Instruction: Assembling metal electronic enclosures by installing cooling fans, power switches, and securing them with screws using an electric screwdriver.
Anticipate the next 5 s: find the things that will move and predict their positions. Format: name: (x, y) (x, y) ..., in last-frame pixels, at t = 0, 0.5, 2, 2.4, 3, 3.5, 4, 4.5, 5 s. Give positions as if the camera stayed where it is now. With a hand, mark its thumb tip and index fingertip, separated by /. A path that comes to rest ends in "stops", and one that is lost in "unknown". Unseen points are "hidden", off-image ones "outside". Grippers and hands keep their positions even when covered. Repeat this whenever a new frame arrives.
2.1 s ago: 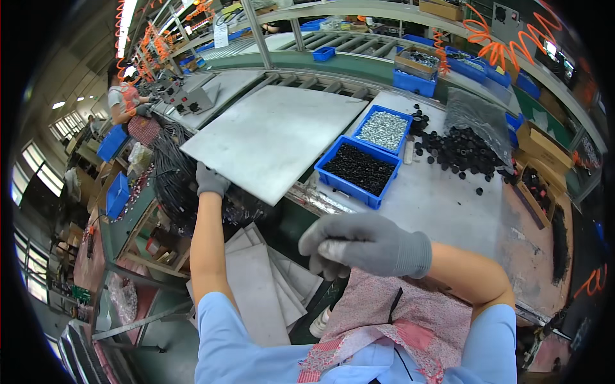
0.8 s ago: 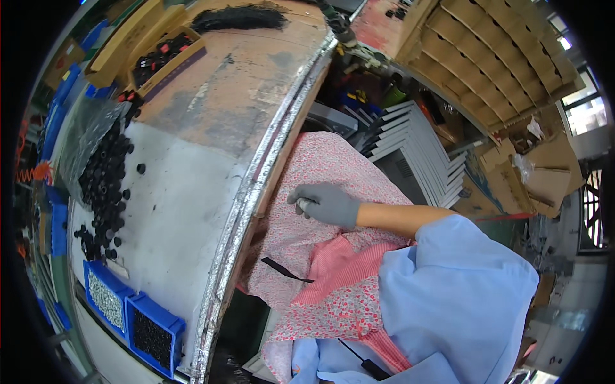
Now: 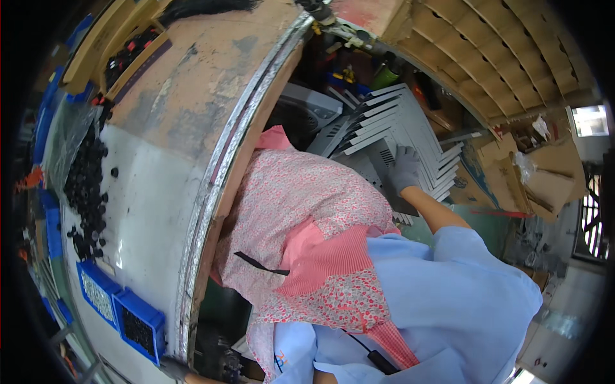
white plastic board: (108, 348) (129, 357) (130, 363) (129, 366) (124, 360) stops
gray vented metal enclosure panel: (389, 159) (381, 164) (122, 190) (157, 151) (139, 163) (96, 185) (183, 177) (182, 178) (174, 184)
gray vented metal enclosure panel: hidden hidden (139, 163) (168, 140) (162, 152) (255, 159) (246, 64) (227, 96) (207, 102)
left hand: (160, 357)/(159, 360) (161, 359)/(156, 358) (158, 355)/(156, 355) (157, 368)/(155, 363) (88, 241)/(85, 218) (108, 248)/(91, 248) (271, 186)/(261, 171) (255, 205)/(243, 190) (137, 222)/(113, 220)
right hand: (391, 163)/(400, 146) (390, 175)/(401, 162) (175, 122)/(149, 105) (203, 31)/(201, 18) (218, 26)/(221, 53) (298, 66)/(289, 83) (302, 94)/(288, 106) (290, 73)/(281, 63) (188, 127)/(171, 116)

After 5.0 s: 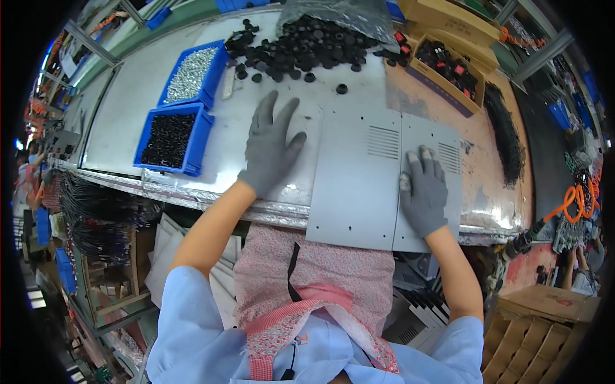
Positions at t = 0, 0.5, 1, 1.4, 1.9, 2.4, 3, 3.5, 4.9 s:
black round rubber foot: hidden hidden hidden hidden hidden hidden hidden (388, 116) (396, 127)
left hand: (300, 134)/(296, 103) (305, 78)/(293, 58) (336, 79)/(329, 70) (270, 58)/(276, 51) (248, 65)/(270, 55) (267, 62)/(278, 55) (307, 67)/(313, 60) (385, 120)/(388, 113) (351, 129)/(351, 117)
right hand: (408, 176)/(414, 154) (355, 115)/(365, 95) (339, 101)/(355, 83) (297, 98)/(318, 63) (313, 75)/(321, 54) (315, 76)/(323, 65) (382, 61)/(373, 68) (414, 130)/(413, 133) (433, 181)/(425, 173)

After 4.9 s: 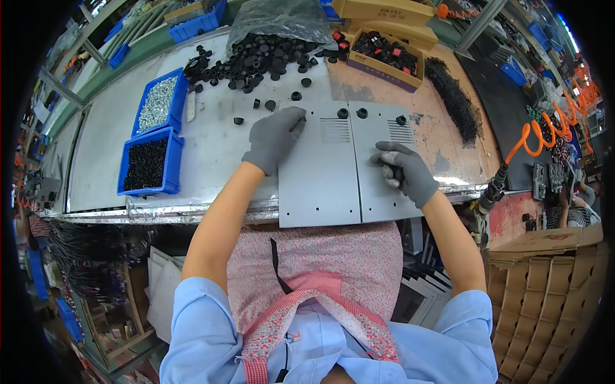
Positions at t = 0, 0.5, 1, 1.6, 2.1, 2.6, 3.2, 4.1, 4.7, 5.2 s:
pneumatic screwdriver: (494, 190) (494, 190) (494, 190) (494, 190) (494, 190) (494, 190) (498, 183) (499, 192) (504, 182) (453, 258)
black round rubber foot: hidden hidden hidden (290, 148) (298, 166) (306, 185) stops
handful of silver screws: hidden hidden hidden hidden hidden hidden (152, 104) (152, 103) (251, 154) (311, 204)
left hand: (303, 124)/(302, 114) (349, 182)/(347, 154) (334, 184)/(340, 167) (288, 132)/(305, 129) (318, 188)/(319, 163) (171, 108)/(161, 96) (150, 97)/(148, 99) (146, 98)/(150, 94) (244, 142)/(260, 143) (313, 183)/(322, 193)
right hand: (387, 153)/(379, 149) (368, 178)/(367, 161) (391, 180)/(398, 161) (422, 159)/(413, 154) (359, 119)/(353, 133) (376, 145)/(371, 137) (495, 185)/(502, 185) (483, 190)/(493, 186) (468, 169)/(458, 150) (376, 250)/(394, 210)

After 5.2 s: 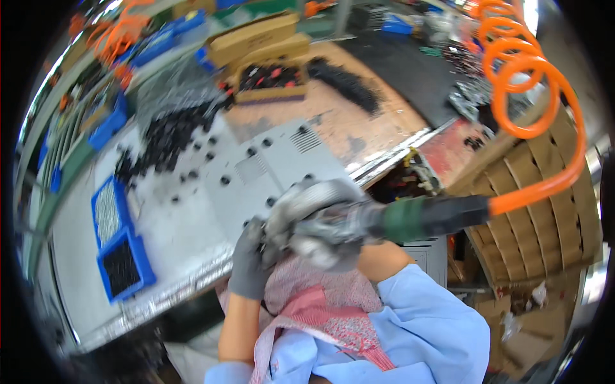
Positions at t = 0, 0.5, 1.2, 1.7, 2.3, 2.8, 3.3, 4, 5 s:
pneumatic screwdriver: (360, 223) (286, 252) (198, 172) (157, 142) (154, 140) (211, 229) (263, 243) (277, 217) (232, 101)
black round rubber foot: (225, 180) (225, 180) (221, 174) (215, 173) (216, 171) (209, 172) stops
handful of silver screws: (261, 238) (265, 236) hidden hidden hidden (219, 196) (259, 221) (260, 213) hidden
left hand: (254, 221)/(267, 225) (250, 217)/(271, 222) (225, 177)/(216, 173) (219, 175)/(211, 172) (221, 172)/(214, 168) (196, 186)/(214, 177) (249, 201)/(267, 202) (244, 189)/(272, 213) (259, 154)/(254, 149)
right hand: (298, 249)/(293, 212) (332, 271)/(316, 210) (256, 160)/(243, 126) (186, 138)/(181, 129) (178, 137)/(176, 127) (294, 214)/(270, 165) (325, 231)/(304, 173) (332, 229)/(311, 167) (244, 107)/(241, 99)

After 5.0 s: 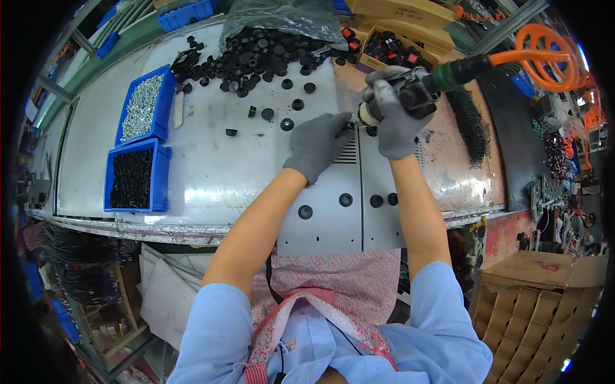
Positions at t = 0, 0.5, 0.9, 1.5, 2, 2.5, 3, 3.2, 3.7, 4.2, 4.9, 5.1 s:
pneumatic screwdriver: (411, 94) (397, 83) (465, 246) (485, 287) (489, 286) (492, 202) (435, 94) (431, 95) (456, 191) (467, 245) (473, 266) (492, 301)
handful of silver screws: hidden hidden (320, 122) (352, 201) (357, 209) hidden hidden hidden hidden hidden hidden (370, 202)
left hand: (350, 133)/(346, 123) (356, 129)/(347, 124) (301, 94)/(324, 100) (356, 188)/(367, 176) (372, 182)/(380, 179) (369, 134)/(366, 121) (368, 134)/(365, 124) (370, 134)/(366, 124) (348, 106)/(345, 91) (327, 161)/(341, 150) (364, 183)/(366, 188) (377, 181)/(375, 198)
right hand: (379, 84)/(382, 73) (366, 78)/(371, 69) (414, 230)/(444, 204) (461, 287)/(490, 241) (470, 293)/(496, 243) (475, 179)/(483, 147) (403, 82)/(407, 74) (399, 85)/(401, 78) (423, 185)/(444, 166) (437, 245)/(458, 226) (450, 257)/(480, 247) (459, 297)/(486, 258)

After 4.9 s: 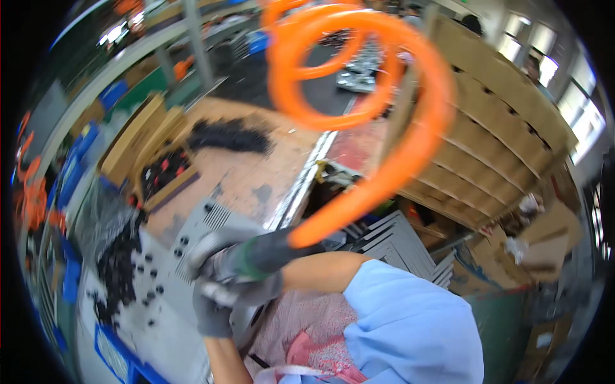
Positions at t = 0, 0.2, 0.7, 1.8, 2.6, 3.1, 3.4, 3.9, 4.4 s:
pneumatic screwdriver: (235, 264) (256, 270) (241, 247) (198, 161) (270, 251) (272, 287) (271, 295) (293, 258) (314, 218)
black round rubber foot: (232, 257) (232, 257) (232, 257) (232, 257) (232, 257) (232, 257) (232, 257) (256, 250) (279, 242)
handful of silver screws: hidden (221, 279) (220, 261) hidden (226, 255) (256, 286) (256, 290) hidden hidden
left hand: (209, 275)/(214, 275) (210, 266)/(220, 275) (212, 250)/(231, 247) (216, 205)/(213, 204) (201, 249)/(220, 238) (235, 277)/(243, 262) (230, 276)/(243, 263) (232, 258)/(226, 255) (283, 246)/(278, 239)
right hand: (208, 285)/(199, 266) (226, 300)/(210, 263) (249, 259)/(222, 220) (183, 172)/(181, 169) (270, 266)/(252, 225) (278, 316)/(254, 259) (280, 315)/(252, 267) (300, 265)/(268, 227) (287, 225)/(284, 197)

